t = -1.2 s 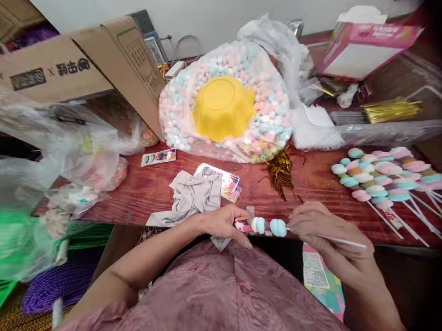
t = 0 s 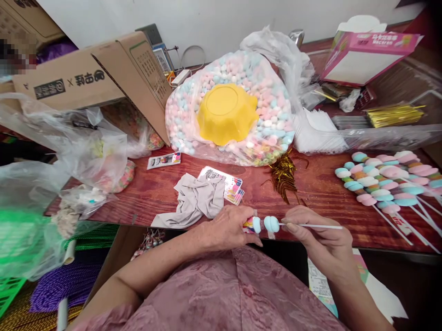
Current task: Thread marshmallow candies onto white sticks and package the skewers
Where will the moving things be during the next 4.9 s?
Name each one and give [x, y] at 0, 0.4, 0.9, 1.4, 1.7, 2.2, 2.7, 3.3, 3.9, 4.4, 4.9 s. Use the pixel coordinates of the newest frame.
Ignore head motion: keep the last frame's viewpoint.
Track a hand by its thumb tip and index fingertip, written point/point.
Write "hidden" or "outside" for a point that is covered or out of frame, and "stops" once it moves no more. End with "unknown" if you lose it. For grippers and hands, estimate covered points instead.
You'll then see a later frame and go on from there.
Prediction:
marshmallow skewer with blue bottom candy: [264, 224] [266, 221] [262, 223] [265, 229] [265, 223] [261, 229] [313, 211] [246, 208] [233, 217] [227, 218] [237, 218]
clear printed candy wrapper: [248, 224] [249, 223] [247, 226] [246, 230] [244, 227] [243, 227] [233, 214] [231, 210] [214, 206] [217, 228] [222, 231]
left hand: [264, 248]/[253, 228] [264, 244]/[252, 228] [273, 253]/[259, 231] [260, 265]/[257, 234] [258, 253]/[246, 236] [248, 232]/[245, 225] [246, 225]/[239, 217] [247, 232]/[242, 192] [211, 207]/[218, 188] [214, 228]/[216, 226] unknown
right hand: [288, 227]/[286, 230] [288, 215]/[286, 224] [281, 224]/[279, 228] [290, 227]/[284, 230] [291, 226]/[284, 227] [287, 233]/[282, 239] [366, 212]/[352, 212] [244, 211]/[235, 214] [226, 213]/[219, 214] [226, 219]/[222, 227] [235, 227]/[226, 237]

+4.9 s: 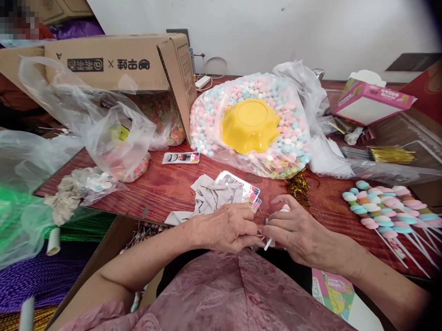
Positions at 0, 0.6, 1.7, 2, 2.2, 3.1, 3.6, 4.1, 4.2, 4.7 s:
marshmallow skewer with blue bottom candy: [277, 223] [280, 228] [307, 227] [316, 227] [310, 223] [281, 228] [276, 228] [277, 231] [277, 230] [267, 234]
clear printed candy wrapper: [260, 234] [262, 238] [262, 224] [263, 227] [264, 226] [261, 236] [260, 234] [265, 236] [268, 234] [262, 236]

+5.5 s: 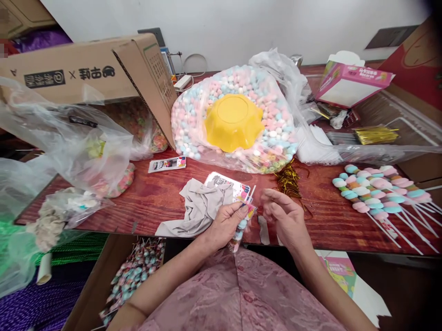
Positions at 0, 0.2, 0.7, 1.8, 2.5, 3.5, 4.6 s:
marshmallow skewer with blue bottom candy: [241, 225] [245, 226] [238, 230] [262, 215] [258, 206] [254, 207] [259, 213]
clear printed candy wrapper: [240, 229] [243, 230] [235, 234] [262, 215] [258, 206] [254, 207] [259, 213]
left hand: [252, 209]/[250, 223] [253, 210]/[250, 226] [255, 217]/[250, 229] [271, 214]/[266, 227] [263, 205]/[263, 217] [263, 201]/[254, 214] [268, 210]/[258, 223]
right hand: [261, 207]/[259, 200] [255, 215]/[254, 218] [265, 210]/[262, 209] [319, 180]/[305, 179] [284, 211]/[281, 215] [286, 210]/[284, 212] [269, 212]/[270, 223]

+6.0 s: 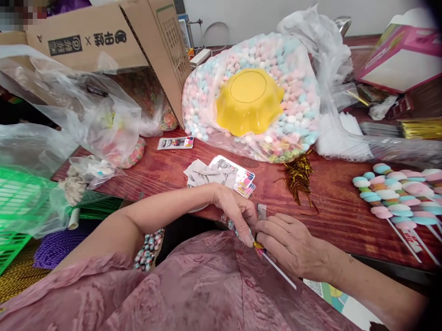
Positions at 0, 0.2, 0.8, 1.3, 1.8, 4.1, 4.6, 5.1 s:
marshmallow skewer with blue bottom candy: [245, 236] [250, 218] [250, 194] [188, 209] hidden hidden hidden hidden
clear printed candy wrapper: [241, 233] [249, 214] [251, 189] [187, 210] hidden hidden hidden hidden
gold twist tie: [258, 245] [257, 238] [249, 219] [198, 203] hidden hidden hidden hidden
clear printed candy wrapper: hidden hidden hidden hidden hidden [240, 176] [243, 145] [247, 198]
left hand: [247, 251]/[246, 245] [251, 228]/[248, 220] [254, 193]/[264, 185] [190, 214]/[195, 207] [182, 212]/[189, 207] [237, 176]/[237, 180] [246, 153]/[237, 155] [243, 204]/[248, 204]
right hand: [267, 243]/[258, 243] [274, 235]/[260, 241] [245, 215]/[249, 221] [198, 207]/[195, 217] [271, 208]/[269, 214] unknown

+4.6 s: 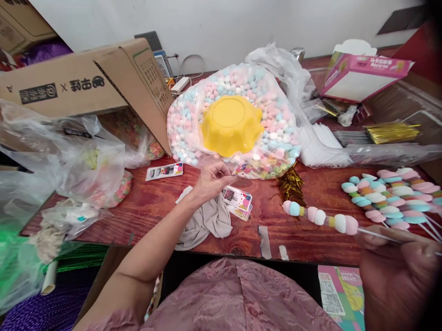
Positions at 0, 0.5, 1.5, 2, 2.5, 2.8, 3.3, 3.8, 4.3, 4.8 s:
marshmallow skewer with pink bottom candy: hidden hidden [281, 244] [287, 249] [288, 248] [283, 249] [281, 247] [272, 252] [267, 254] [267, 245]
clear printed candy wrapper: [233, 171] [246, 223] [242, 237] [254, 245] [258, 240] [261, 246] [256, 242] [256, 254] [261, 255] [260, 244]
left hand: [237, 180]/[228, 183] [243, 230]/[248, 229] [247, 240]/[237, 238] [254, 251]/[244, 247] [255, 251]/[248, 252] [256, 252]/[254, 255] [266, 260]/[262, 247] [275, 291]/[257, 255] [295, 288]/[271, 263] [270, 261]/[258, 254]

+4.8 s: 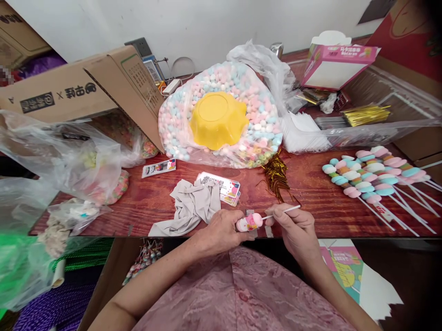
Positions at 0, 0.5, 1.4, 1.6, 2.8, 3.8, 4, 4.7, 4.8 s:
marshmallow skewer with pink bottom candy: [250, 222] [239, 223] [224, 230] [227, 220] [241, 238] [241, 212] [230, 213] [224, 215] [218, 213]
clear printed candy wrapper: [245, 223] [239, 223] [222, 232] [227, 220] [241, 238] [241, 212] [230, 213] [224, 215] [218, 213]
gold twist tie: hidden hidden hidden hidden hidden [253, 212] [233, 206] hidden hidden
left hand: [253, 237]/[243, 232] [251, 229]/[242, 226] [237, 207]/[235, 217] [234, 203]/[233, 210] [243, 241]/[241, 248] [247, 210]/[247, 222] [235, 211]/[236, 226] [227, 216]/[227, 224] [221, 214]/[223, 224]
right hand: [274, 211]/[269, 216] [248, 217]/[245, 224] [246, 219]/[242, 209] [235, 220]/[236, 211] [254, 234]/[253, 244] [265, 216]/[261, 217] [242, 211]/[230, 206] unknown

